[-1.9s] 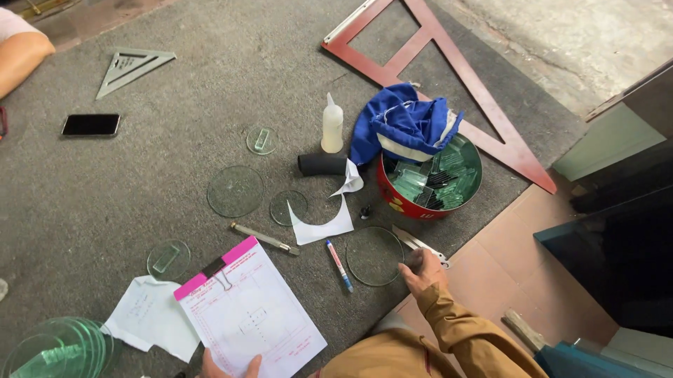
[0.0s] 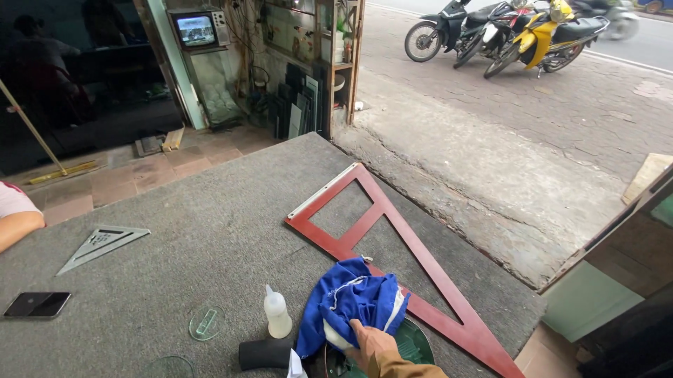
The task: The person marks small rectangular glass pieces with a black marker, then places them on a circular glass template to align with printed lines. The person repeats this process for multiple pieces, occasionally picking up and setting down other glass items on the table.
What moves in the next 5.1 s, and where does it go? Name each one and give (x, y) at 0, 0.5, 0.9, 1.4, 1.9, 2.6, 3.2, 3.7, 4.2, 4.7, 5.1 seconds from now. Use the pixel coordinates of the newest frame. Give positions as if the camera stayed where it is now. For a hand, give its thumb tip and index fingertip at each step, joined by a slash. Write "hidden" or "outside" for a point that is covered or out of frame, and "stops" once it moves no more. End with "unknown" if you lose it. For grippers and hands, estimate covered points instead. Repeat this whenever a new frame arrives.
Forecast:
large clear glass disc: hidden hidden hidden (307, 365) outside outside outside outside outside outside outside
blue cloth with white stripe: (352, 307) (361, 292) (331, 343) (377, 307) (347, 347) (345, 353) (353, 369) outside outside (362, 231) (334, 290)
right hand: (345, 347)/(355, 322) (365, 324)/(365, 280) (332, 361)/(328, 338) (413, 290)/(382, 282) outside/(330, 351) outside/(334, 341) outside outside outside (352, 239)/(373, 233) outside

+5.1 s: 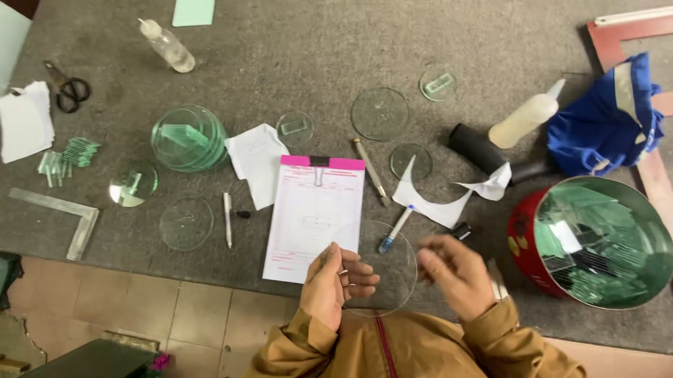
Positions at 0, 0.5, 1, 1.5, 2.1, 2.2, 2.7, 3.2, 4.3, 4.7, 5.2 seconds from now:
large clear glass disc: (371, 268) (325, 236) (319, 221) (319, 220) stops
left hand: (333, 244)/(357, 256) (299, 251)/(297, 234) (298, 236)/(291, 208) (306, 252)/(284, 201) (310, 253)/(285, 201) (310, 252)/(285, 201) stops
right hand: (423, 251)/(419, 247) (353, 249)/(355, 243) (345, 226)/(350, 218) (349, 235)/(356, 223) (332, 247)/(345, 222) stops

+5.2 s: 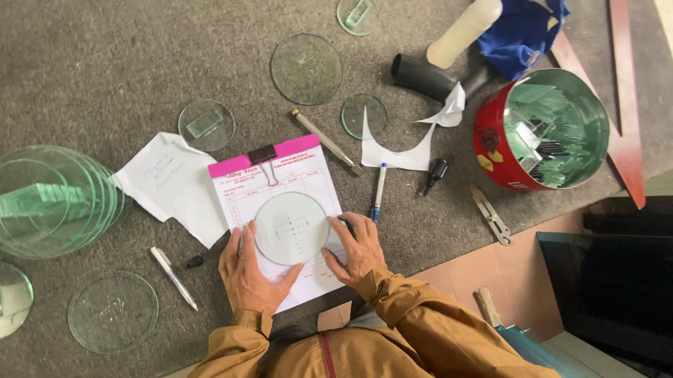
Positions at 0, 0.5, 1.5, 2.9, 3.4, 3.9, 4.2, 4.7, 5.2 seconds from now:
small rectangular glass piece: hidden hidden (534, 123) (470, 255) (435, 271) (398, 271) (392, 278) (397, 274) (406, 270)
small black glue bottle: (434, 175) (434, 175) (434, 175) (475, 189) (548, 272) (479, 301) (461, 304) (466, 298) (476, 297)
left hand: (300, 265)/(248, 226) (311, 277)/(258, 255) (461, 209)/(455, 198) (502, 280)/(453, 227) (454, 303)/(420, 244) (418, 298)/(386, 244) (416, 306)/(377, 250) (422, 302)/(381, 248) (429, 298)/(389, 245)
right hand: (325, 249)/(331, 219) (494, 232)/(504, 214) (544, 136)/(538, 134) (472, 202)/(460, 184) (532, 277)/(528, 242) (461, 297)/(471, 269) (445, 298)/(453, 272) (447, 289)/(455, 267) (452, 289)/(462, 266)

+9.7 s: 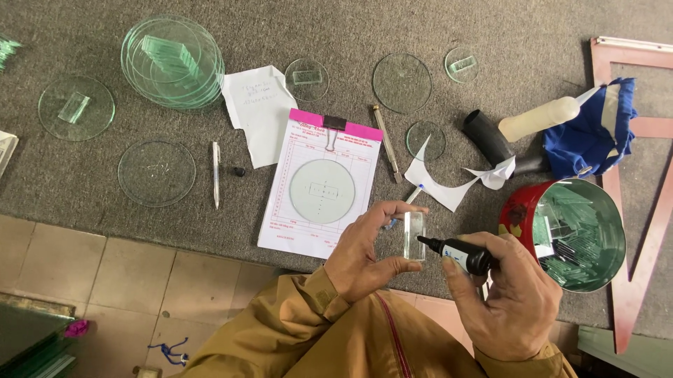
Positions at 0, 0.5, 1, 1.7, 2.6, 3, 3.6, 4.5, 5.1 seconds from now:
small rectangular glass piece: (414, 235) (416, 237) (391, 231) (370, 239) (364, 231) (340, 233) (332, 217) (325, 194) (325, 193)
small black glue bottle: (463, 255) (473, 257) (477, 242) (467, 226) stops
left hand: (424, 267)/(416, 213) (423, 269)/(418, 214) (401, 258)/(390, 203) (377, 260)/(373, 209) (352, 236)/(362, 223) (330, 234)/(336, 224) (322, 217)/(322, 203) (315, 199)/(318, 184) (316, 196)/(316, 184)
right hand: (446, 256)/(463, 244) (458, 259)/(476, 245) (478, 260)/(480, 229) (459, 234)/(470, 220) (417, 255)/(426, 243) (353, 241)/(356, 226) (342, 223)/(345, 213) (335, 203)/(341, 189) (333, 197)/(339, 186)

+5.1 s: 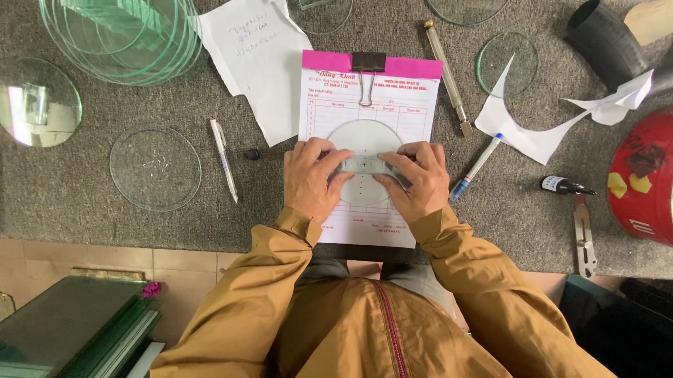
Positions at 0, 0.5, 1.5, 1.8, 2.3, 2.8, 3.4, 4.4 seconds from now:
left hand: (353, 170)/(350, 156) (354, 172)/(351, 153) (358, 171)/(353, 151) (356, 168)/(353, 153) (358, 171)/(353, 150) (340, 196)/(325, 137) (331, 185)/(332, 138) (331, 188)/(337, 140)
right hand: (375, 172)/(383, 156) (375, 172)/(383, 153) (378, 172)/(387, 151) (379, 170)/(387, 154) (384, 172)/(394, 152) (396, 207)/(409, 192) (345, 167)/(390, 168) (346, 165)/(384, 165)

